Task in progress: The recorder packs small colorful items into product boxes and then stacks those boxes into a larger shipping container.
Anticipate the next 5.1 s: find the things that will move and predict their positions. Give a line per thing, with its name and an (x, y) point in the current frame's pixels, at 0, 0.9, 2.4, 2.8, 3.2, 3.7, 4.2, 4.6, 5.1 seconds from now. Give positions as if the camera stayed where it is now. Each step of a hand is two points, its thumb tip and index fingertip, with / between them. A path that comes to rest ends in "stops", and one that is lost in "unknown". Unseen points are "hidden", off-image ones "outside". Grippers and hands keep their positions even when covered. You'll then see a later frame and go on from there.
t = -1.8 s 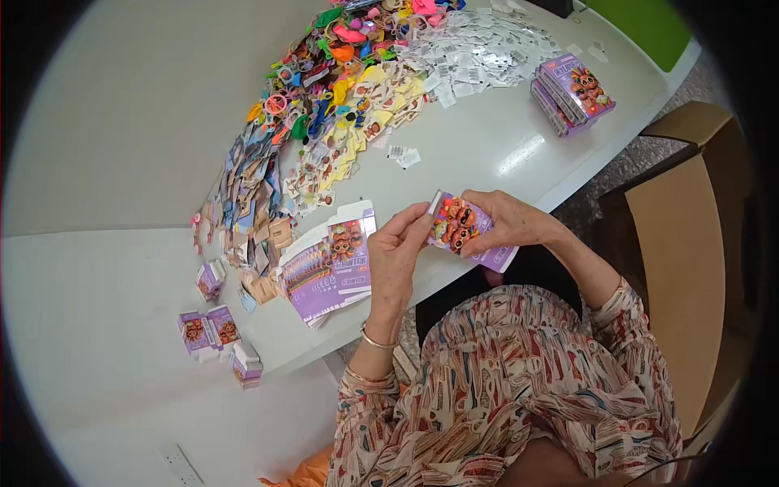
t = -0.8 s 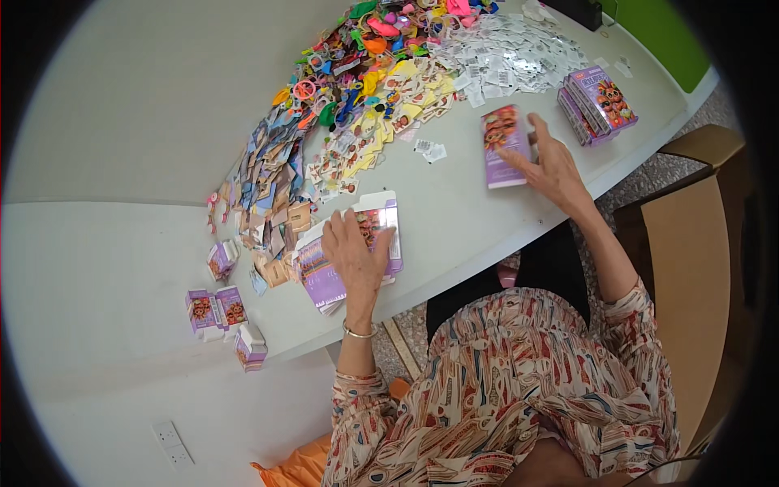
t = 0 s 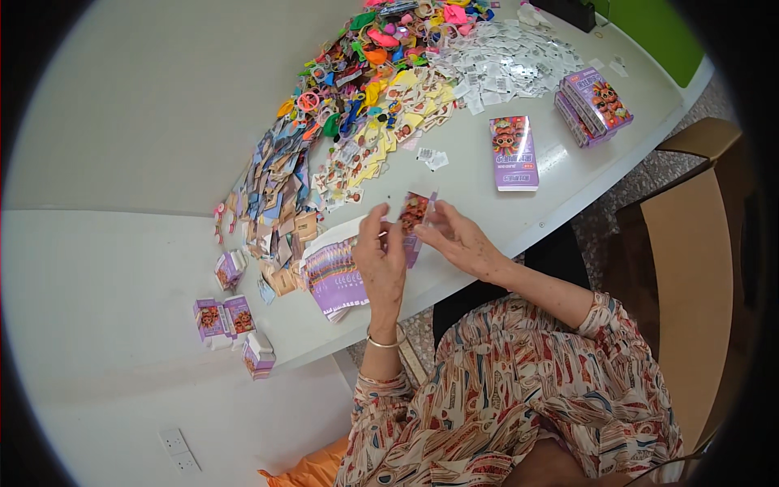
purple doll-print box: (411, 226) (431, 224) (460, 225) (474, 237) (489, 251) (492, 249) (489, 255) (491, 259) (496, 241)
left hand: (390, 227)/(377, 207) (418, 224)/(418, 212) (438, 230)/(409, 201) (447, 237)/(440, 213) (465, 264)/(457, 203) (465, 250)/(458, 208) (445, 234)/(448, 223) (449, 246)/(451, 230) (448, 235)/(424, 205)
right hand: (417, 235)/(430, 218) (421, 219)/(434, 196) (444, 247)/(462, 192) (463, 251)/(466, 214) (479, 256)/(469, 246) (474, 249)/(468, 239) (474, 260)/(472, 243) (475, 261)/(476, 245) (484, 222)/(490, 212)

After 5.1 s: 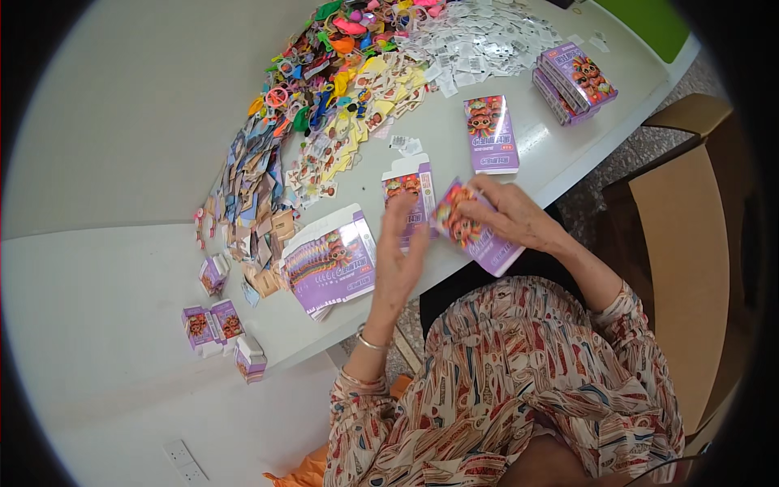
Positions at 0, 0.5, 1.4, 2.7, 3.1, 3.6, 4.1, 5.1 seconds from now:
purple doll-print box: (477, 228) (428, 140) stops
purple doll-print box: (409, 201) (403, 211) (430, 219) (469, 237) (468, 239) (475, 244) (450, 152) (450, 152)
purple doll-print box: hidden hidden hidden (348, 259) (348, 259) (348, 259) (348, 259) (362, 247)
left hand: (426, 225)/(400, 196) (400, 202)/(365, 183) (407, 232)/(378, 206) (431, 231)/(422, 200) (425, 224)/(427, 208) (431, 241)/(431, 215) (403, 215)/(386, 188) (360, 215)/(347, 215)
right hand: (462, 210)/(468, 198) (440, 220)/(449, 182) (429, 248)/(439, 200) (462, 261)/(458, 229) (462, 267)/(462, 233) (461, 264)/(464, 234) (482, 174)/(507, 132) (384, 262)/(397, 220)

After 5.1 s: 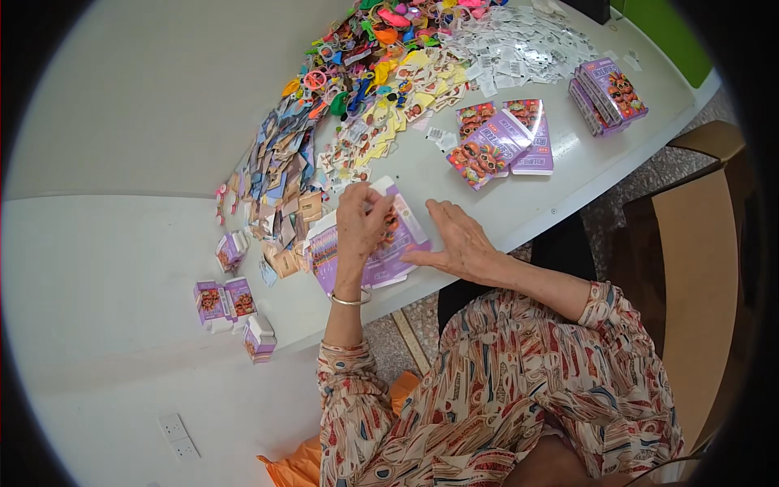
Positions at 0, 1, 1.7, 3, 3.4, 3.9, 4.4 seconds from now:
purple doll-print box: (392, 234) (435, 223) (472, 245) (487, 241) (487, 244) (492, 247) (476, 244)
left hand: (390, 203)/(377, 202) (403, 219)/(388, 202) (438, 247)/(429, 198) (452, 239)/(442, 207) (446, 223)/(448, 212) (450, 237)/(454, 218) (441, 222)/(451, 209)
right hand: (411, 251)/(428, 210) (423, 256)/(446, 202) (461, 264)/(461, 234) (467, 253)/(469, 228) (470, 255)/(471, 229) (468, 233)/(472, 229) (469, 273)/(470, 188)

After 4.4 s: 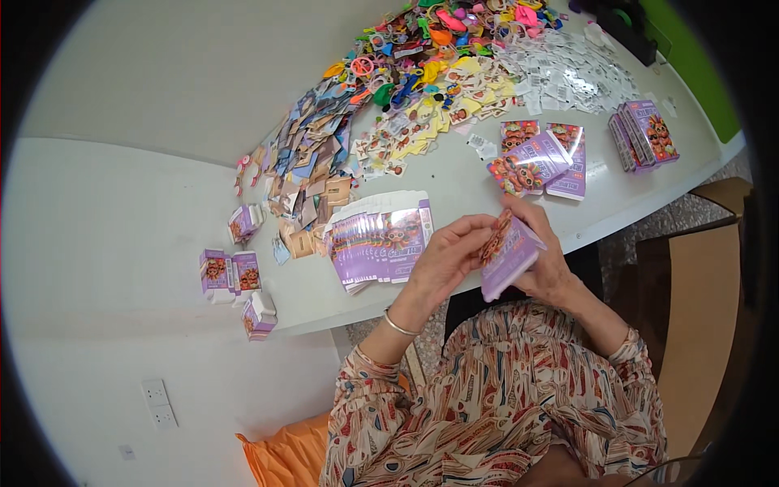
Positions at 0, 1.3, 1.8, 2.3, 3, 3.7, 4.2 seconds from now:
purple doll-print box: (509, 253) (463, 225) (464, 226) (462, 221) (467, 226) (480, 221) (479, 218)
beige printed card: hidden hidden hidden (383, 182) (430, 208) (459, 205) hidden
left hand: (473, 228)/(484, 217) (315, 170)/(310, 173) (344, 187)/(331, 190) (346, 174)/(352, 172) (406, 204)/(404, 198) (418, 190)/(413, 182) (393, 167)/(386, 166)
right hand: (492, 281)/(509, 199) (469, 257)/(483, 204) (470, 257)/(483, 205) (468, 254)/(486, 206) (474, 258)/(488, 213) (483, 255)/(500, 209) (481, 253)/(500, 205)

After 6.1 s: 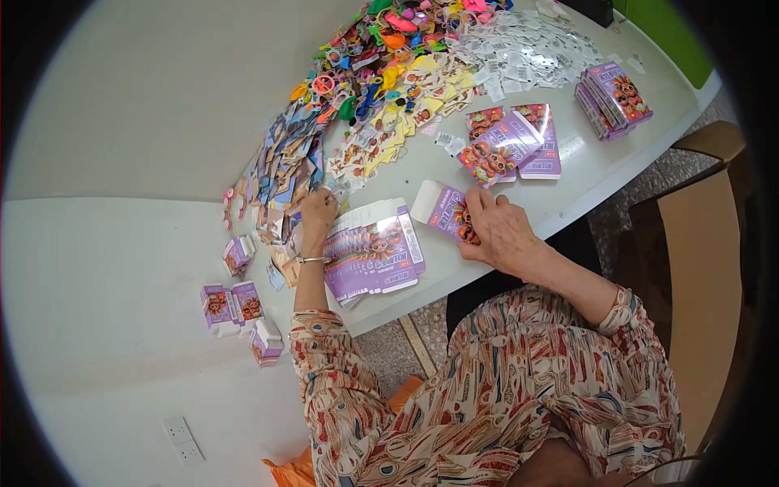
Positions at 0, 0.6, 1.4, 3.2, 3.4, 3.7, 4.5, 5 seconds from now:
purple doll-print box: (456, 217) (459, 218) (466, 215) (476, 218) stops
small cartoon sticker: (333, 197) (409, 204) hidden hidden hidden hidden hidden hidden
small yellow-green trinket: (340, 195) (424, 211) (447, 183) hidden hidden hidden hidden hidden
white barcode label: (455, 146) (455, 146) (455, 146) (450, 185) (450, 187) (451, 192) stops
white barcode label: (443, 139) (443, 139) (443, 139) (442, 186) stops
left hand: (333, 199)/(329, 196) (413, 189)/(417, 186) (443, 193)/(438, 180) (441, 197)/(438, 183) (438, 192)/(433, 174) (445, 191)/(439, 182) (431, 189)/(429, 181) (434, 193)/(433, 188)
right hand: (468, 249)/(476, 199) (469, 250)/(477, 198) (472, 249)/(484, 190) (479, 250)/(495, 197) stops

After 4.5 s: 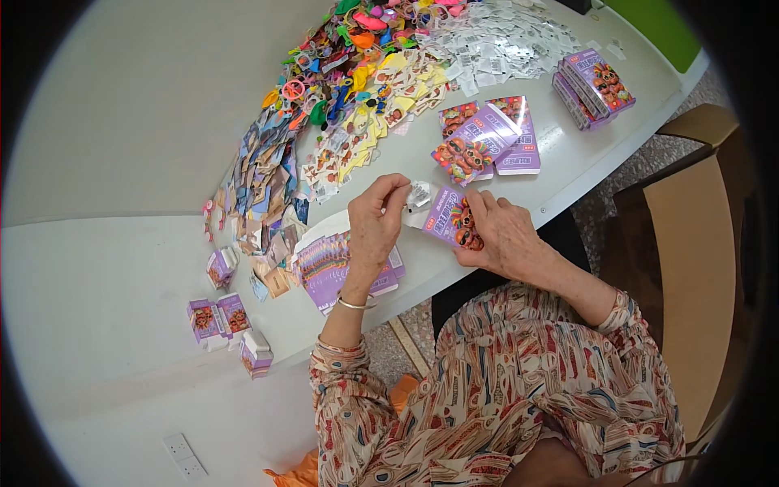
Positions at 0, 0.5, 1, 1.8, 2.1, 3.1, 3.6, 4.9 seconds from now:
purple doll-print box: (454, 220) (454, 220) (454, 221) (456, 216) (463, 218) (467, 235) stops
white barcode label: (411, 192) (413, 193) (399, 187) (390, 172) stops
left hand: (405, 191)/(402, 183) (408, 195)/(407, 190) (398, 185)/(398, 179) (423, 205)/(416, 186) (439, 214)/(436, 204) (452, 224)/(461, 207) (450, 220)/(456, 207) (451, 234)/(450, 208)
right hand: (462, 253)/(474, 199) (462, 254)/(474, 198) (462, 254)/(473, 197) (460, 249)/(475, 192) (460, 245)/(475, 182) (463, 253)/(463, 204) (461, 249)/(465, 184) (458, 250)/(461, 190)

